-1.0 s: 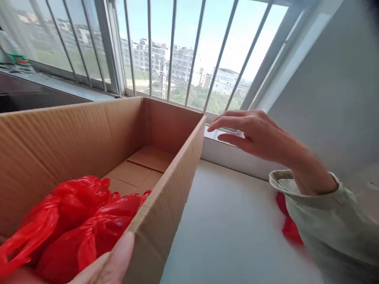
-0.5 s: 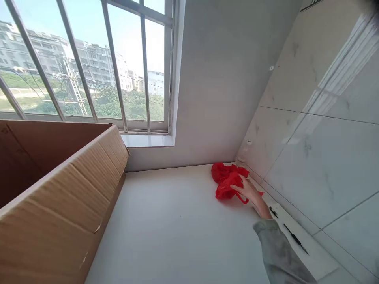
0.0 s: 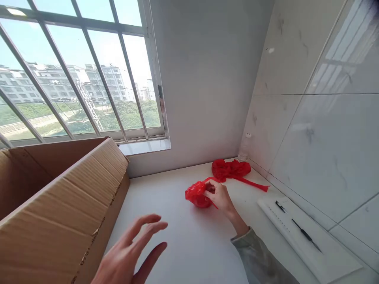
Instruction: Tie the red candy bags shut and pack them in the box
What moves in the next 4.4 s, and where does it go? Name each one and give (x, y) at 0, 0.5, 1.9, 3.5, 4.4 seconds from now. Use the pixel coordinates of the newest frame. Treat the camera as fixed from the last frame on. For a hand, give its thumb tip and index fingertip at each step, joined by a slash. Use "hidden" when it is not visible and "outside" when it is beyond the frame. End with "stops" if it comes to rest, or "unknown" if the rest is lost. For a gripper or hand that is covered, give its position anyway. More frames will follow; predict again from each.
red plastic candy bag: (200, 194) (192, 212) (180, 206) (190, 230) (186, 224)
right hand: (202, 190)/(202, 189) (201, 187)/(197, 186) (212, 183)/(210, 176) (199, 246)/(188, 211) (193, 209)/(186, 213)

